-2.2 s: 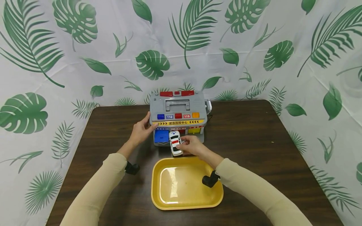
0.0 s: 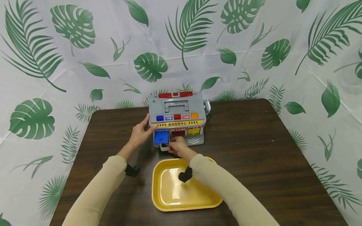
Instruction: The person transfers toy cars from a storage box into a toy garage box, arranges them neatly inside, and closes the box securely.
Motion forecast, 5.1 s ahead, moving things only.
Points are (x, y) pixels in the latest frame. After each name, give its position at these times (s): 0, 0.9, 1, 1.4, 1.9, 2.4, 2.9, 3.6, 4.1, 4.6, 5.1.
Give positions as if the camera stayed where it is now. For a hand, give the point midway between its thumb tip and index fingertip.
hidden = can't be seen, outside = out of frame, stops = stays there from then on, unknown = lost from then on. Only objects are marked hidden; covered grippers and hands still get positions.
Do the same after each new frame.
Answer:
right hand: (170, 142) (170, 141) (170, 141) (169, 140) (169, 139) (170, 136) (170, 135) (174, 136) (178, 135) stops

